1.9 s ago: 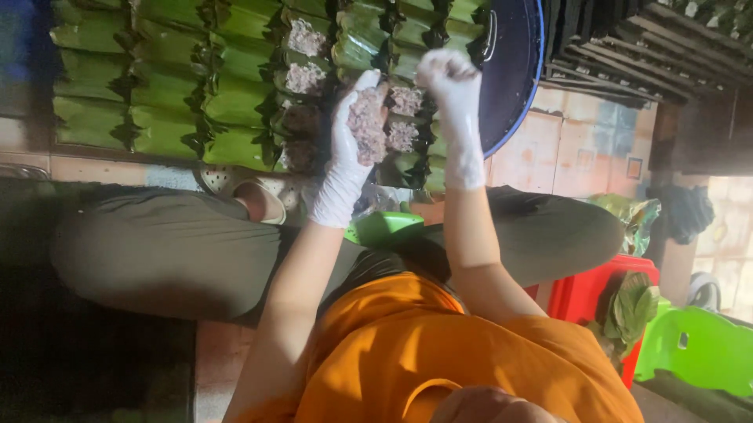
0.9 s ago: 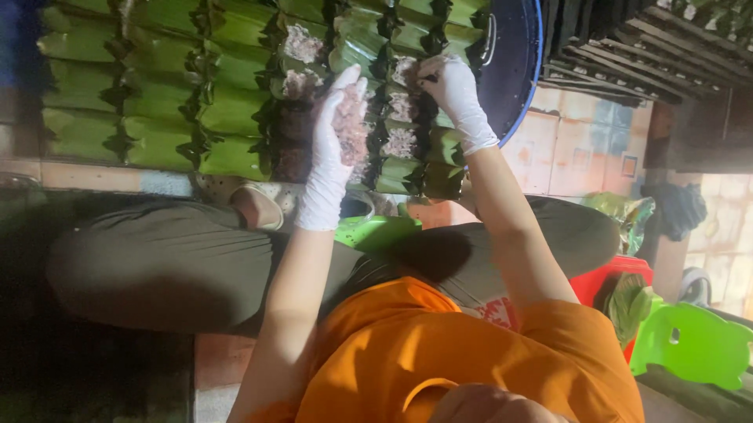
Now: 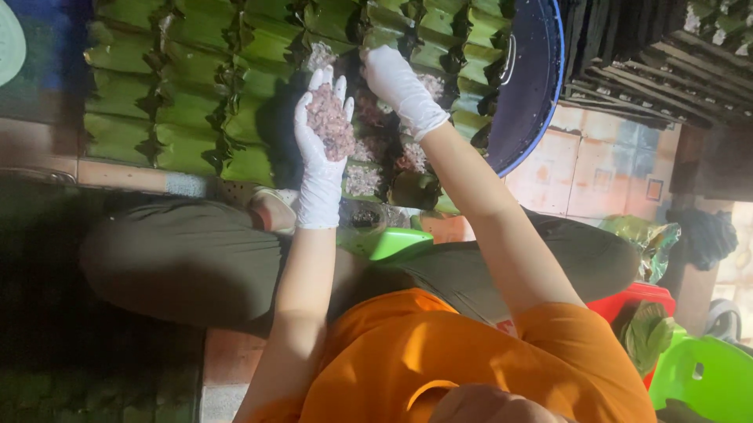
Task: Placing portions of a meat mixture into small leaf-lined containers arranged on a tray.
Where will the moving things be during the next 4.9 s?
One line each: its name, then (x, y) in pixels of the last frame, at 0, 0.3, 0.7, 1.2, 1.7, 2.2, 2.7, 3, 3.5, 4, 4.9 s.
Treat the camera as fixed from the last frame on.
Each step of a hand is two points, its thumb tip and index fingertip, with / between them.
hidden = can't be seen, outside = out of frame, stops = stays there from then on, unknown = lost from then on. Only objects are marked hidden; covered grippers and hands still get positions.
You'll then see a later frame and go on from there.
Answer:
handful of pink minced meat mixture: (331, 121) (330, 122) (334, 123) (350, 132) (346, 132) (334, 130) (335, 130) (352, 139) (330, 128) (322, 128) (333, 128)
left hand: (305, 98)/(319, 69) (304, 97)/(319, 67) (311, 97)/(328, 71) (321, 94)/(350, 95) (321, 104)/(328, 76) (305, 104)/(315, 73) (309, 100)/(320, 68) (335, 101)/(351, 73) (300, 101)/(306, 69) (290, 100)/(295, 68) (308, 106)/(319, 74)
right hand: (365, 71)/(369, 63) (368, 73)/(370, 67) (372, 74)/(370, 60) (351, 119)/(351, 102) (388, 29)/(392, 16) (379, 40)/(379, 26) (378, 81)/(376, 67) (357, 124)/(352, 109) (375, 67)/(382, 54) (372, 77)/(370, 67) (338, 131)/(337, 114)

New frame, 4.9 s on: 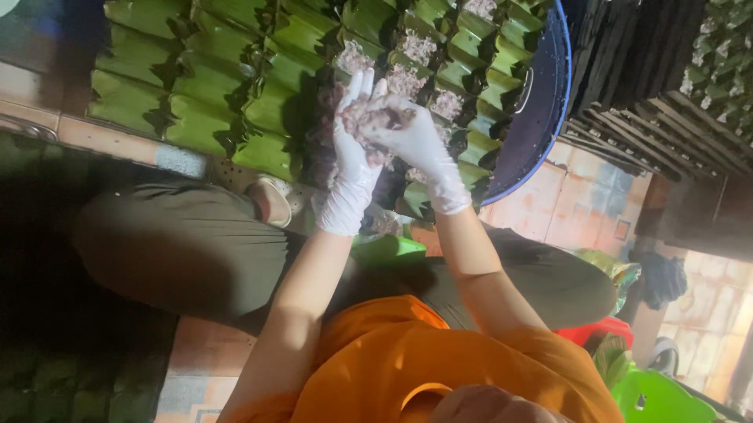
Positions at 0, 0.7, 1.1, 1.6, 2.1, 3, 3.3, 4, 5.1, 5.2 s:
handful of pink minced meat mixture: (364, 126) (361, 136) (360, 133) (343, 130) (407, 152) (420, 149) (434, 133) (433, 143) (424, 137) (422, 139)
left hand: (343, 101)/(358, 71) (343, 106)/(355, 77) (341, 104)/(354, 75) (321, 104)/(334, 74) (397, 133)/(411, 113) (418, 129)/(430, 112) (431, 112)/(443, 95) (430, 112)/(450, 101) (412, 110)/(435, 98) (411, 112)/(434, 100)
right hand: (370, 130)/(371, 112) (379, 19)/(378, 9) (364, 26)/(362, 19) (382, 95)/(381, 79) (417, 162)/(421, 146) (455, 62)/(456, 57) (463, 75)/(464, 69) (447, 145)/(449, 131) (418, 202)/(414, 191) (414, 203)/(411, 195)

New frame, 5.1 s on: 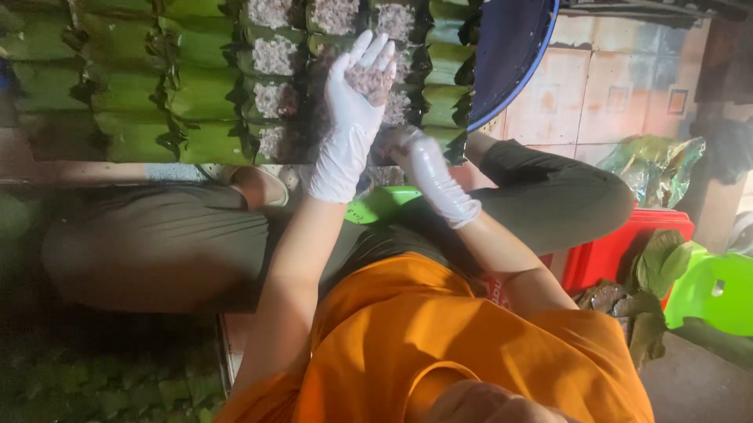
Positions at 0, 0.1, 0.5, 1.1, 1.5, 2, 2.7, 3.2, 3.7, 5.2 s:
handful of pink minced meat mixture: (369, 82) (369, 85) (372, 86) (398, 88) (424, 78) (397, 76) (400, 79) (435, 76) (447, 30) (449, 25)
left hand: (345, 56)/(369, 32) (345, 58)/(369, 36) (348, 58)/(370, 35) (382, 58)/(398, 35) (415, 64)/(429, 49) (384, 57)/(400, 50) (386, 60)/(401, 52) (382, 65)/(413, 49) (364, 61)/(391, 48) (373, 63)/(397, 53)
right hand: (391, 154)/(385, 144) (390, 156)/(385, 147) (389, 158)/(384, 145) (395, 111)/(406, 82) (427, 73)/(427, 61) (432, 72)/(436, 66) (449, 85)/(447, 75) (410, 91)/(412, 75) (445, 37)/(446, 29) (453, 63)/(450, 59)

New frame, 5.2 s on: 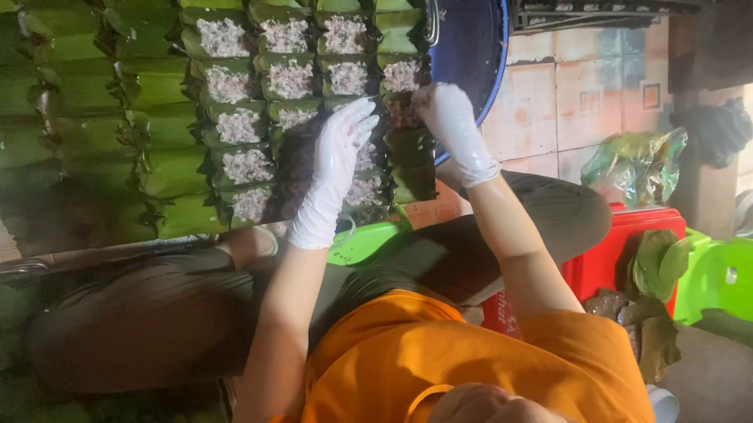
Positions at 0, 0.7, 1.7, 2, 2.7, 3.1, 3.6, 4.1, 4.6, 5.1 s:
large handful of pink minced meat mixture: hidden hidden hidden hidden hidden hidden hidden hidden (395, 49) (411, 23)
left hand: (341, 114)/(362, 101) (333, 81)/(357, 35) (379, 81)/(388, 85) (358, 58)/(358, 71) (374, 67)/(379, 56) (382, 116)/(384, 92) (326, 120)/(289, 52) (326, 111)/(320, 83) (351, 60)/(352, 38) (365, 34)/(365, 14)
right hand: (418, 99)/(415, 96) (369, 79)/(366, 77) (386, 74)/(391, 28) (359, 106)/(363, 69) (420, 80)/(392, 52) (377, 87)/(364, 88) (353, 117)/(347, 109) (398, 74)/(395, 76) (389, 80)/(379, 79) (397, 3)/outside

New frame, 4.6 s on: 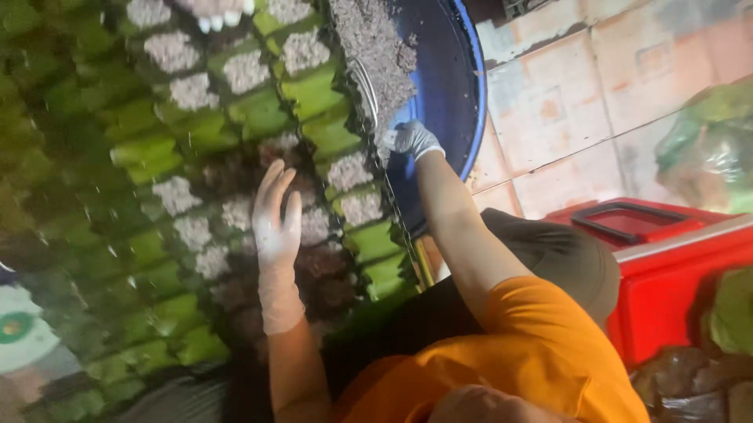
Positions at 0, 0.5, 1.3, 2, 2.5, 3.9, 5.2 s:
large handful of pink minced meat mixture: (394, 88) (401, 61) (408, 31) (422, 112) (337, 176) (326, 221) (331, 228)
left hand: (294, 192)/(290, 173) (312, 150)/(307, 130) (325, 153)/(323, 132) (380, 155)/(384, 130) (309, 177)/(323, 148) (304, 224)/(304, 201) (292, 223)/(299, 204)
right hand: (397, 119)/(386, 123) (379, 50)/(364, 49) (420, 21)/(398, 0) (447, 97)/(414, 83) (337, 200)/(322, 183) (319, 235)/(319, 221) (361, 126)/(358, 116)

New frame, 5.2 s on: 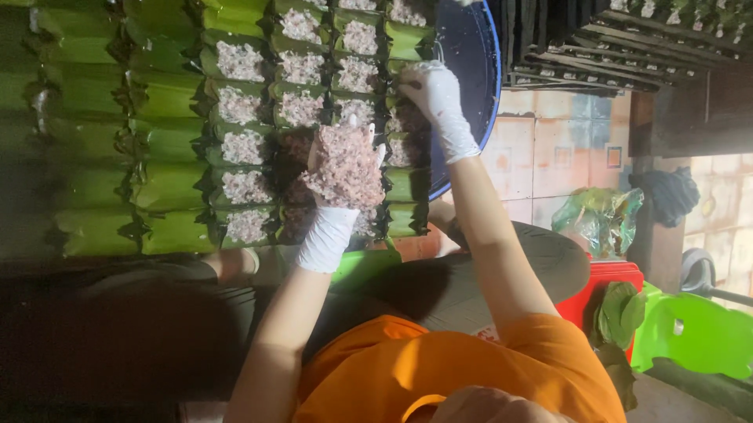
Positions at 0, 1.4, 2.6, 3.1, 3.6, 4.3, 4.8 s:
large handful of pink minced meat mixture: (346, 165) (355, 174) (349, 167) (358, 160) (368, 170) (363, 169) (363, 164)
left hand: (315, 142)/(339, 122) (342, 165)/(358, 142) (323, 168)/(348, 144) (331, 167)/(357, 145) (353, 168)/(368, 146) (337, 161)/(366, 136) (335, 159)/(362, 133)
right hand: (403, 85)/(403, 75) (378, 184)/(382, 169) (408, 191)/(405, 181) (384, 203)/(389, 178) (392, 188)/(400, 173) (410, 212)/(408, 204) (406, 216)/(408, 207)

